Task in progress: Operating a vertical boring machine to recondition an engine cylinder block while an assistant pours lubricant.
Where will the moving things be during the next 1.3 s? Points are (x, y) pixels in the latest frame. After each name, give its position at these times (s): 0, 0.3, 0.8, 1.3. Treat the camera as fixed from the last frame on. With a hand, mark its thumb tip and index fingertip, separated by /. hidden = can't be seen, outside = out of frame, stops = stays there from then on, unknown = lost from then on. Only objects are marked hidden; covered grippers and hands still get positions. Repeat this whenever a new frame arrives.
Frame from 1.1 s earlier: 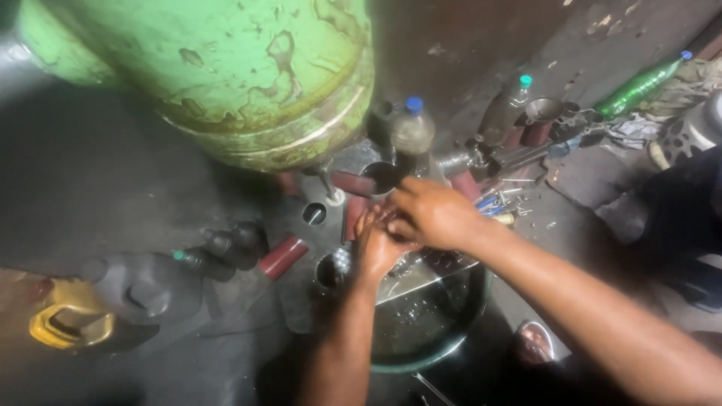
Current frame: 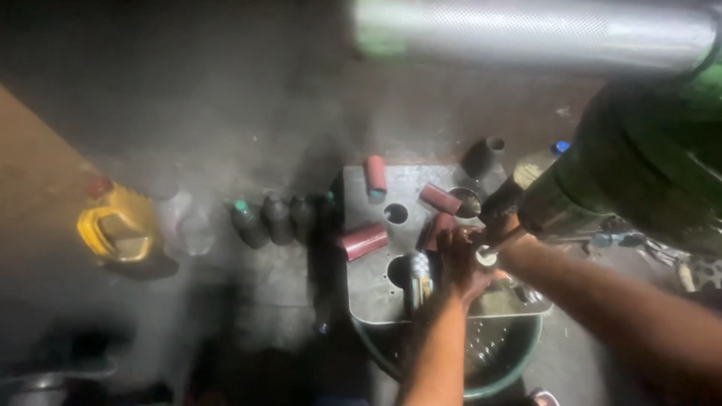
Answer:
left hand: (504, 273)/(486, 237) (492, 260)/(481, 232) (485, 248)/(491, 215) (582, 160)/(534, 106)
right hand: (509, 265)/(495, 250) (500, 253)/(485, 240) (511, 256)/(508, 238) (488, 255)/(481, 239)

